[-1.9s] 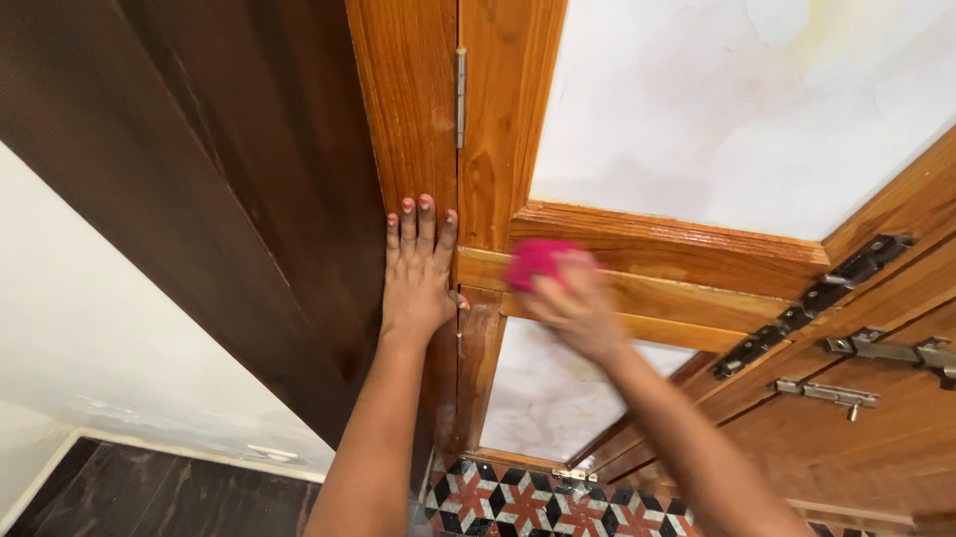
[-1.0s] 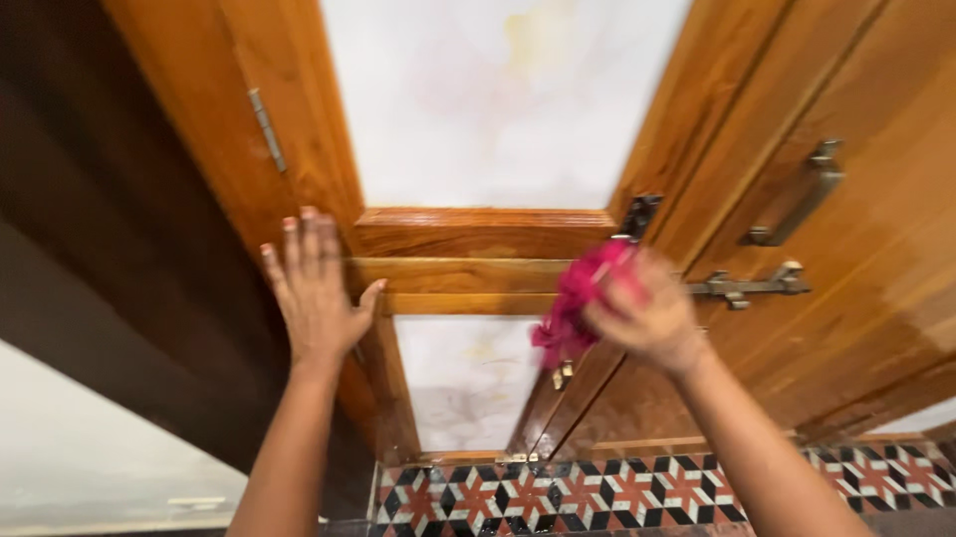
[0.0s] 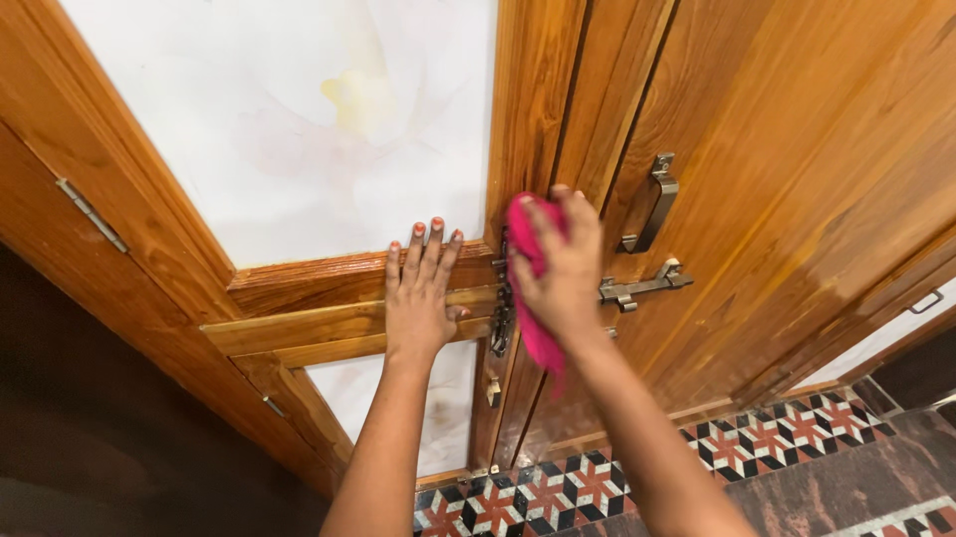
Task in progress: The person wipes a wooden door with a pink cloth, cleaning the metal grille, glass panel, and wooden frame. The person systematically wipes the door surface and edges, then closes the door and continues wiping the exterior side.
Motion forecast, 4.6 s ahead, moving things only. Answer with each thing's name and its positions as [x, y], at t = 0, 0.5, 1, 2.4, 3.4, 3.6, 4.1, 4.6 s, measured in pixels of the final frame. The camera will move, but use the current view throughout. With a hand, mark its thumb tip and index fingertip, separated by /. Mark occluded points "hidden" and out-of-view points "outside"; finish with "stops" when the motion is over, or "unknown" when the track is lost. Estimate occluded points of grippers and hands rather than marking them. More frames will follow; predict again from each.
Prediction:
pink cloth: [536, 265] [513, 309] [518, 313] [510, 310] [512, 351] [507, 360] [501, 438] [491, 394]
left hand: [466, 312]/[457, 232] [463, 312]/[452, 232] [466, 309]/[452, 236] [473, 321]/[453, 256] [482, 390]/[477, 343] [483, 414]/[481, 368] [496, 435]/[480, 412] [493, 391]/[475, 387]
right hand: [521, 267]/[529, 219] [516, 315]/[506, 278] [513, 343]/[506, 313] [497, 338]/[509, 298] [497, 377]/[500, 348] [496, 392]/[495, 368] [511, 433]/[509, 423] [508, 390]/[512, 385]

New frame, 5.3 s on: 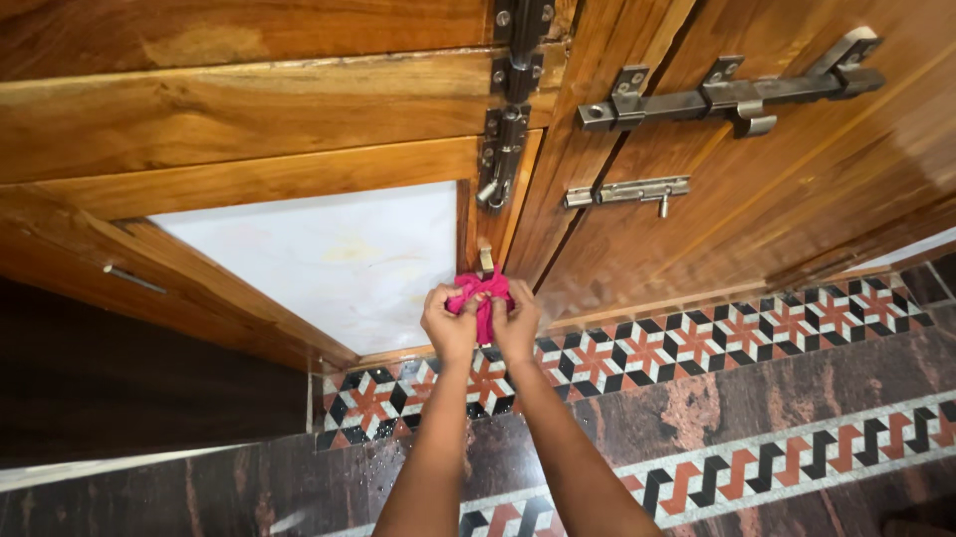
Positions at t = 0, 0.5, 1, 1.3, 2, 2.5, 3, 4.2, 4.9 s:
pink cloth: [481, 298] [479, 295] [483, 312] [493, 313] [511, 235] [514, 256] [438, 70] outside [87, 138]
left hand: [478, 297]/[462, 299] [478, 292]/[470, 286] [479, 316]/[471, 315] [475, 303]/[474, 295] [437, 227]/[459, 145] [445, 207]/[450, 117] [277, 157]/outside outside outside
right hand: [500, 300]/[498, 290] [490, 286]/[489, 276] [491, 310]/[492, 299] [506, 314]/[523, 286] [504, 255]/[512, 225] [523, 268]/[533, 219] [426, 131]/[416, 31] outside [112, 188]/[59, 147]

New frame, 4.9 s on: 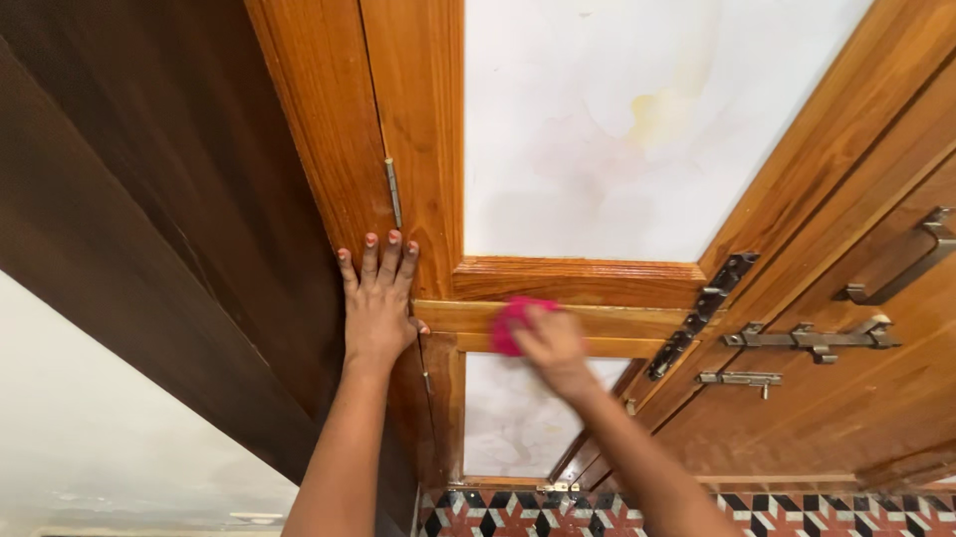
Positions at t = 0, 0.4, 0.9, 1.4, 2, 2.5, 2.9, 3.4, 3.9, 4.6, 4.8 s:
pink cloth: [520, 324] [495, 331] [474, 326] [540, 331] outside [441, 240] outside [379, 97] outside outside outside
left hand: [425, 328]/[413, 241] [427, 326]/[414, 245] [420, 326]/[417, 249] [427, 328]/[418, 244] [383, 197]/[330, 88] [348, 202]/[336, 72] [168, 33]/outside [247, 61]/outside [218, 60]/outside unknown
right hand: [518, 343]/[514, 327] [499, 343]/[488, 320] [475, 353]/[466, 316] [541, 346]/[527, 316] [444, 68]/outside [465, 253]/[421, 229] outside [365, 168]/[339, 134] outside outside outside

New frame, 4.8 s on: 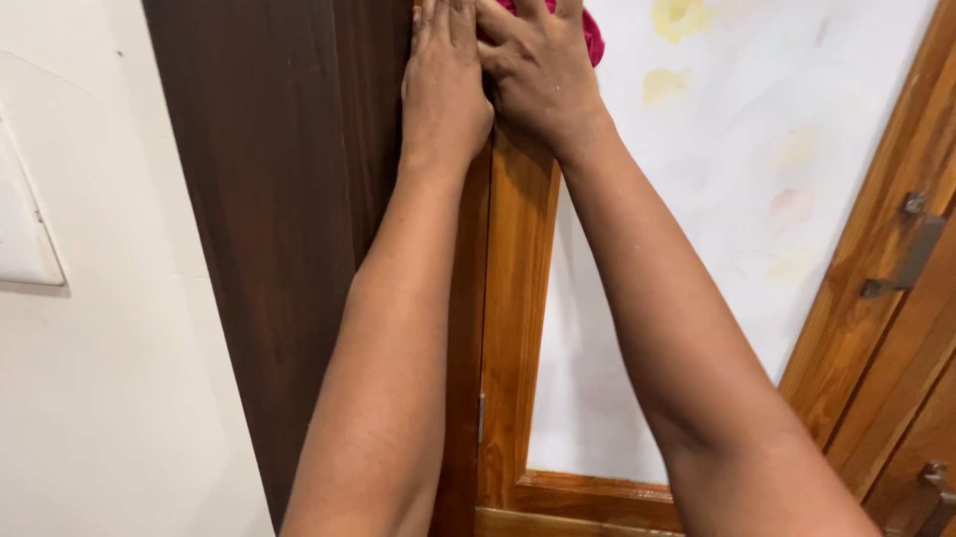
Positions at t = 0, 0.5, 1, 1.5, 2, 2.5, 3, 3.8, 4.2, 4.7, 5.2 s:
pink cloth: [547, 18] [518, 202] [600, 266] [620, 79] [738, 19] [679, 273] [756, 56] [587, 332] [644, 351] [811, 194] [746, 376]
left hand: [462, 70]/outside [474, 246]/[464, 177] [514, 268]/[522, 209] [593, 139]/[549, 59] [609, 147]/[571, 70] [604, 178]/[570, 102] [584, 214]/[549, 143] [576, 319]/[539, 248] [614, 303]/[614, 233] [736, 265]/[745, 191] [760, 342]/[739, 206]
right hand: [486, 60]/[461, 35] [467, 247]/[455, 215] [581, 300]/[563, 276] [591, 121]/[584, 71] [727, 60]/[736, 0] [658, 295]/[682, 262] [701, 101]/[702, 58] [552, 361]/[544, 336] [654, 357]/[627, 335] [783, 228]/[804, 187] [719, 398]/[733, 368]

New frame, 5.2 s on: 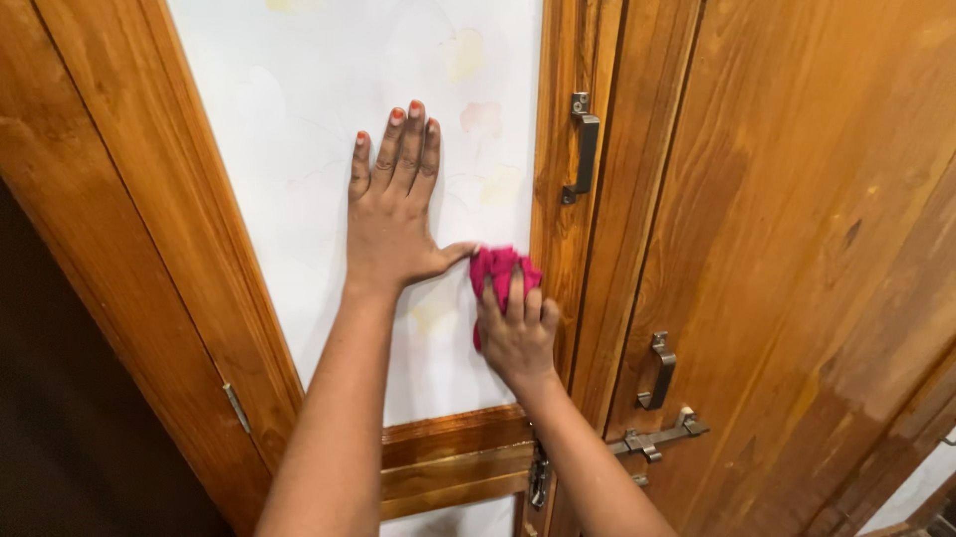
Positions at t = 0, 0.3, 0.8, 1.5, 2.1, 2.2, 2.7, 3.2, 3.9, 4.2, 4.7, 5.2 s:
pink cloth: [505, 280] [535, 315] [596, 251] [616, 143] [613, 216] [620, 181] [617, 32] [645, 156] [559, 223] [566, 286] [558, 364] [529, 397]
left hand: [485, 253]/[430, 123] [476, 221]/[443, 121] [574, 215]/[551, 146] [546, 148]/[554, 78] [552, 131]/[554, 58] [550, 131]/[553, 61] [550, 136]/[544, 65] [561, 191]/[551, 117] [516, 249]/[520, 195] [523, 313]/[535, 266] [532, 390]/[524, 349] [534, 407]/[497, 370]
right hand: [488, 306]/[492, 276] [533, 318]/[526, 294] [562, 276]/[575, 244] [597, 174]/[624, 142] [590, 197]/[607, 200] [626, 148]/[633, 152] [581, 41]/[571, 7] [614, 180]/[620, 140] [546, 247]/[551, 215] [538, 306]/[544, 276] [540, 388]/[537, 361] [558, 337]/[538, 335]

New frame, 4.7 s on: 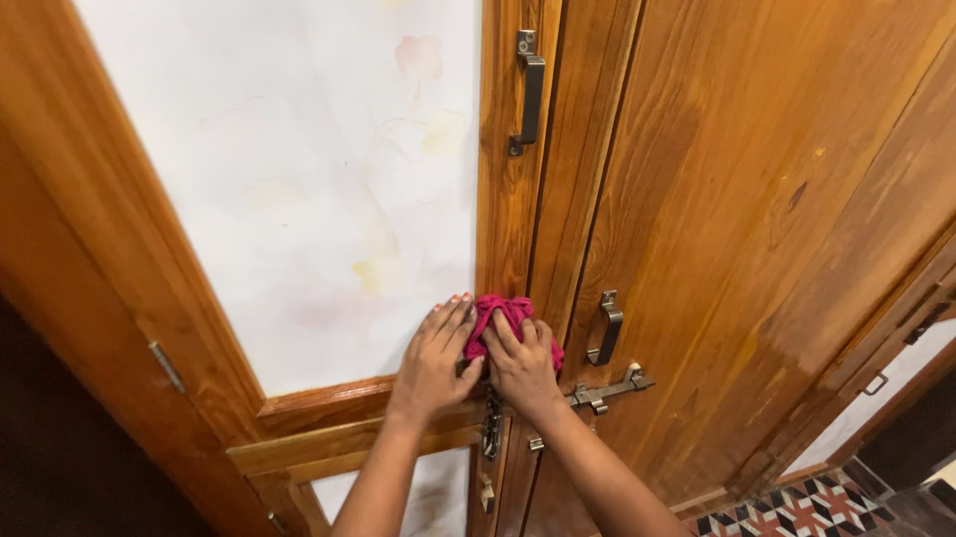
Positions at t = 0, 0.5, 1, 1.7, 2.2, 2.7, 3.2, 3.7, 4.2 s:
pink cloth: [508, 327] [474, 361] [392, 183] [421, 365] [256, 154] [293, 380] [185, 247] [285, 392] [309, 411]
left hand: [478, 353]/[470, 312] [478, 371]/[442, 334] [391, 186]/[393, 126] [397, 383]/[418, 361] [225, 172]/[242, 114] [271, 413]/[287, 374] [163, 275]/[177, 222] [266, 432]/[274, 398] [289, 450]/[287, 410]
right hand: [489, 351]/[486, 324] [504, 300]/[487, 298] [430, 161]/[406, 108] [441, 367]/[436, 340] [301, 159]/[260, 103] [329, 394]/[302, 366] [226, 250]/[184, 205] [305, 422]/[279, 382] [323, 445]/[295, 400]

